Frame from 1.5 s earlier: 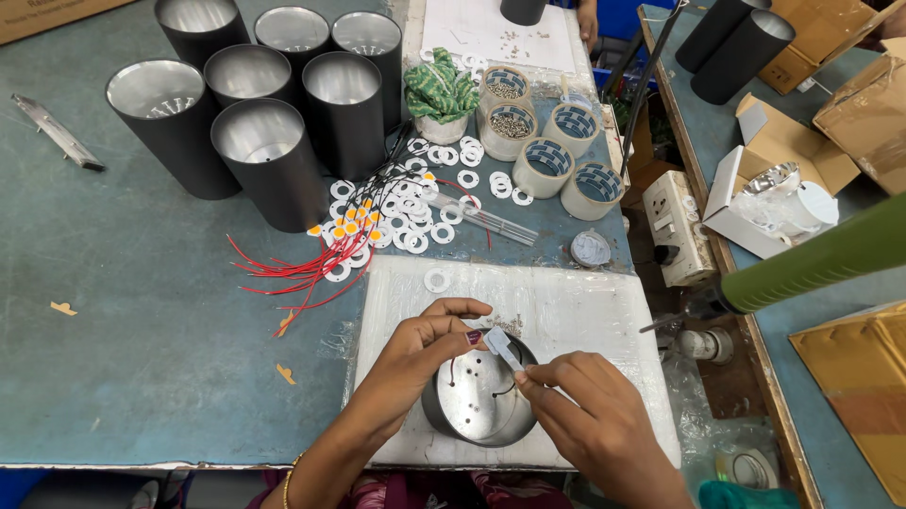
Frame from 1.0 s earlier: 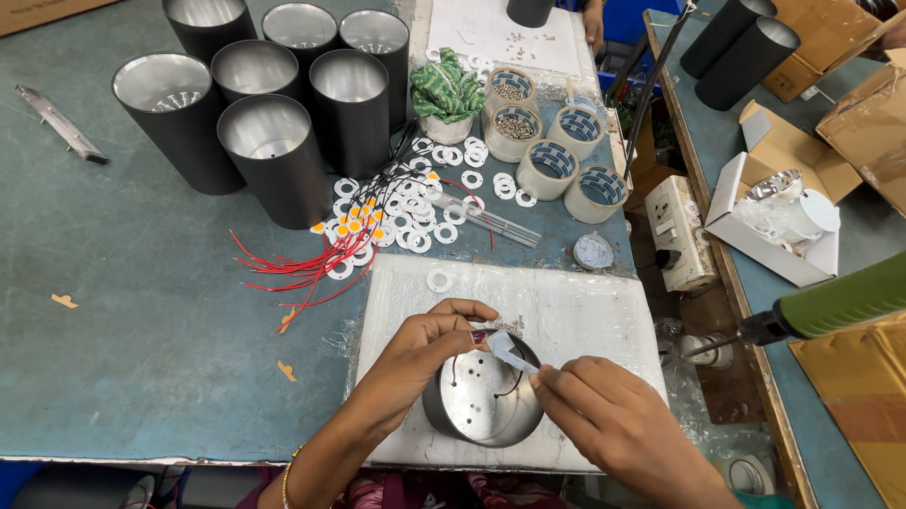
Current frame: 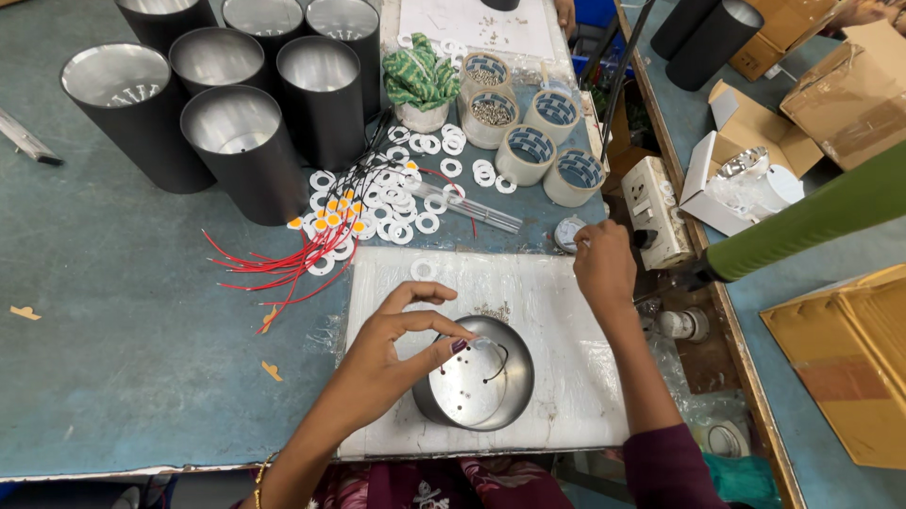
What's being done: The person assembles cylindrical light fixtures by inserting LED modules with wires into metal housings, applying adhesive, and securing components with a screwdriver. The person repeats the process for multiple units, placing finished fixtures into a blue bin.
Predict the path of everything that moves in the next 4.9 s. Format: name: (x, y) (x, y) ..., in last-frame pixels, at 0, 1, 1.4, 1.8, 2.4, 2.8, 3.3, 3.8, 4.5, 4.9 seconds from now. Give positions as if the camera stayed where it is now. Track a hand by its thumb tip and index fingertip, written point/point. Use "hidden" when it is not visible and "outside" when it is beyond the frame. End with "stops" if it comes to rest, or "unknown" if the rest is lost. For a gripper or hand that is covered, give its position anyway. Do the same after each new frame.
LED module with red and black wires: (478, 344) (477, 383) (471, 379) (468, 378) (468, 382) (458, 370) (456, 377) (460, 376) (467, 378) hidden
left hand: (458, 350)/(468, 340) (433, 376)/(437, 369) (436, 368)/(440, 365) (433, 366)/(445, 352) (448, 396)/(445, 381) (449, 390)/(449, 371) (445, 394)/(440, 362) (430, 361)/(443, 349) (442, 363)/(453, 347) (447, 376)/(457, 348)
right hand: (577, 243)/(578, 238) (503, 403)/(505, 385) (491, 389)/(494, 380) (487, 391)/(483, 380) (479, 395)/(475, 377) (515, 459)/(502, 415) (492, 447)/(467, 393) (489, 450)/(477, 383) (493, 455)/(483, 388) (481, 460)/(481, 392)

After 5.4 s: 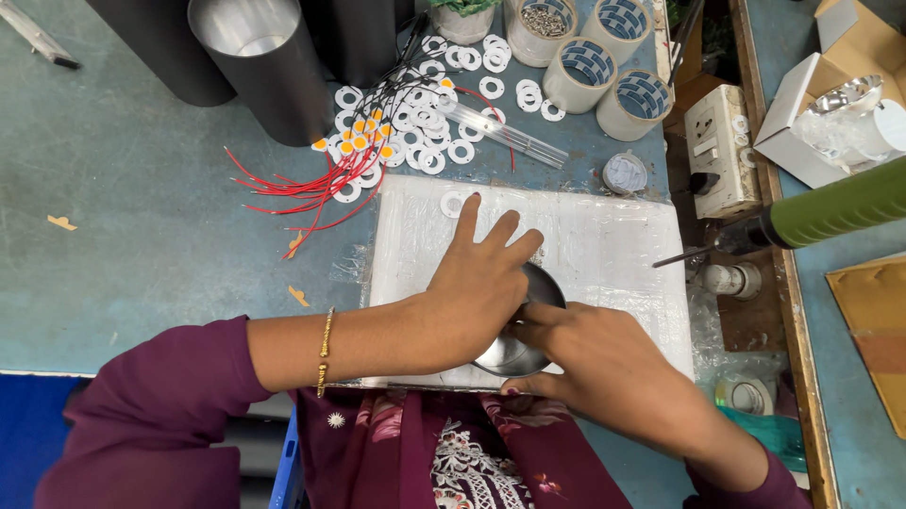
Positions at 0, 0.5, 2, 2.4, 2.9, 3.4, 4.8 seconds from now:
black cylindrical metal housing: (518, 322) (518, 322) (518, 322) (518, 322) (488, 343) (488, 341) (485, 362)
left hand: (489, 319)/(495, 295) (490, 328)/(496, 304) (476, 342)/(484, 320) (487, 345)/(495, 311) (402, 178)/(425, 150) (438, 221)/(449, 187) (455, 368)/(480, 316)
right hand: (519, 394)/(519, 339) (518, 410)/(519, 354) (515, 438)/(515, 362) (525, 420)/(507, 353) (526, 426)/(484, 343) (562, 317)/(558, 286) (540, 301)/(537, 289)

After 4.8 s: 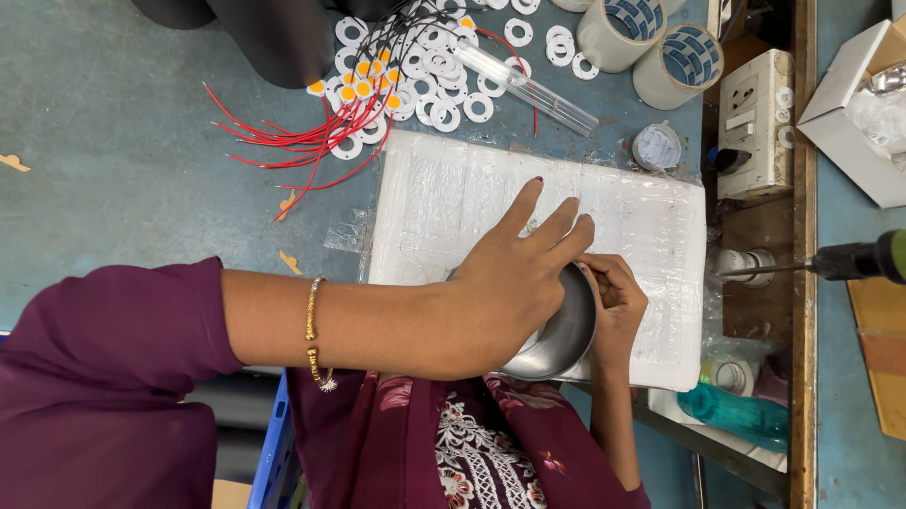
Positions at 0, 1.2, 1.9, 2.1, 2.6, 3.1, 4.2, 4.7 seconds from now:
black cylindrical metal housing: (541, 322) (539, 325) (466, 307) stops
left hand: (509, 326)/(534, 279) (523, 312)/(545, 283) (501, 316)/(513, 295) (494, 311)/(510, 293) (466, 310)/(486, 288) (462, 307)/(491, 282) (444, 302)/(475, 279) (437, 304)/(469, 282)
right hand: (580, 268)/(578, 256) (570, 272)/(573, 260) (563, 264)/(568, 250) (542, 265)/(553, 250) (520, 259)/(533, 244) (529, 253)/(537, 243) (646, 271)/(649, 259) (646, 268)/(650, 262)

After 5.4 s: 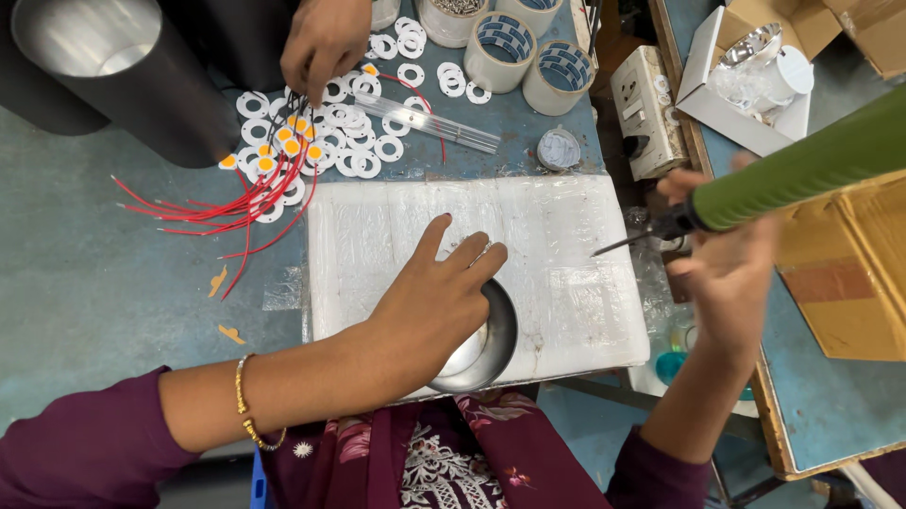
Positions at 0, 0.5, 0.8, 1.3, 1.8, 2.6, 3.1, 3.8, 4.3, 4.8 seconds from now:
green electric screwdriver: (786, 177) (740, 316) (492, 367) (375, 347) (268, 343) (670, 415) outside outside outside hidden
left hand: (440, 328)/(457, 308) (442, 322)/(453, 307) (450, 320)/(457, 302) (454, 320)/(459, 300) (462, 310)/(461, 300) (452, 329)/(457, 316) (478, 254)/(478, 239) (479, 225)/(474, 218) (475, 364)/(463, 342) (460, 358)/(450, 334)
right hand: (675, 259)/(739, 169) outside/(839, 279) (632, 349)/(627, 309) (542, 343)/(556, 310) (497, 334)/(514, 311) (828, 309)/(780, 281) (823, 371)/(809, 336) (725, 315)/(716, 297) outside/(892, 288) (827, 298)/(779, 268)

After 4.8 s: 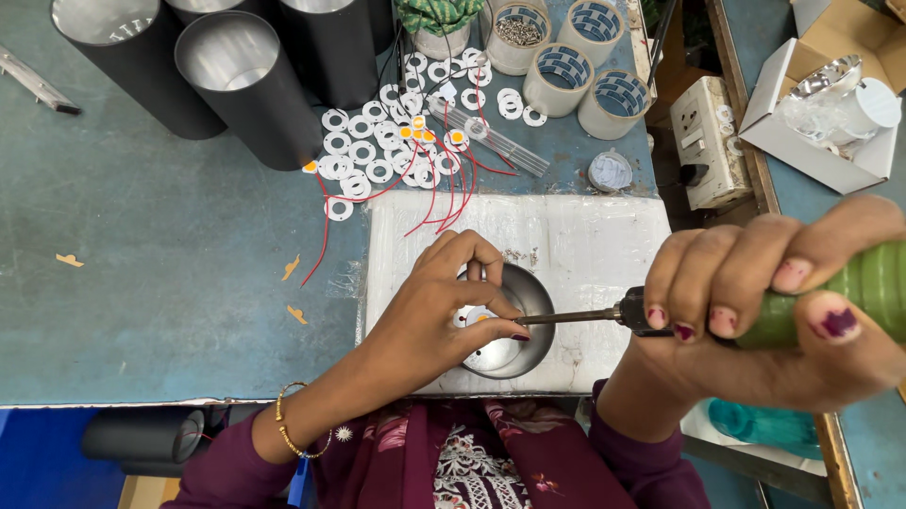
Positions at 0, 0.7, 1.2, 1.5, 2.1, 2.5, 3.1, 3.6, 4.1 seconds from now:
green electric screwdriver: (786, 304) (680, 231) (608, 187) (585, 179) (540, 158) (584, 210) (575, 282) (566, 284) (557, 287)
left hand: (521, 341)/(513, 320) (483, 400)/(484, 226) (484, 391)/(474, 225) (479, 387)/(472, 223) (478, 381)/(461, 214) (476, 392)/(463, 224) (476, 391)/(464, 226) (477, 389)/(466, 224) (479, 380)/(469, 221)
right hand: (837, 296)/(798, 271) (629, 243)/(634, 220) (531, 228)/(545, 225) (522, 227)/(534, 227) (487, 225)/(506, 219) (511, 247)/(527, 242) (519, 297)/(538, 291) (532, 301)/(545, 297) (528, 299)/(551, 288)

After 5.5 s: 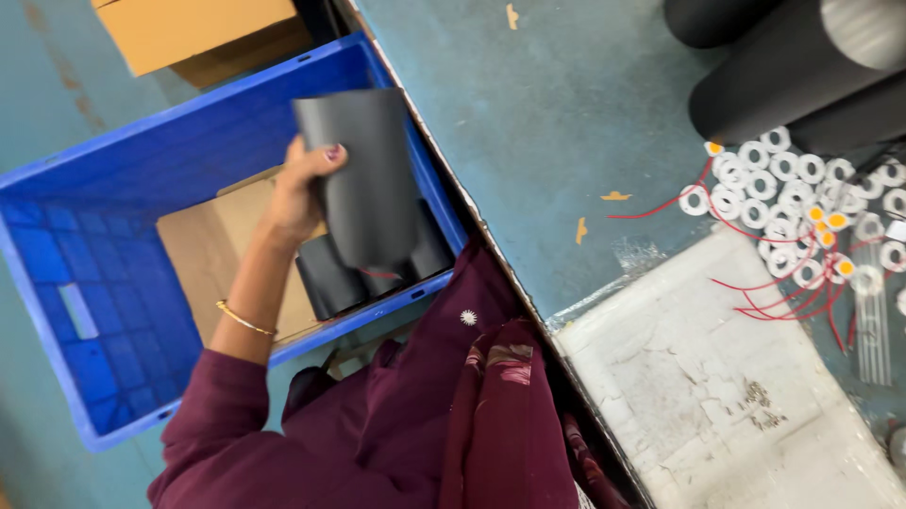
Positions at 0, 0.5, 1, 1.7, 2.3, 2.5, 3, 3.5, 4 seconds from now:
black cylindrical metal housing: (361, 177) (362, 249) (400, 249) hidden hidden hidden hidden hidden hidden
black cylindrical metal housing: (793, 71) (793, 71) (793, 71) (799, 56) (703, 455) (698, 482) (719, 443) (687, 430) (768, 465)
LED module with red and black wires: (713, 147) (713, 147) (713, 147) (713, 147) (713, 147) (713, 147) (713, 147) (680, 154) (870, 427)
left hand: (344, 160)/(345, 128) (375, 218)/(327, 217) (429, 209)/(392, 218) (794, 97)/(805, 29) (655, 436)/(675, 432) (658, 470)/(676, 465) (709, 494)/(726, 433) (633, 197)/(632, 186) (716, 367)/(742, 352)

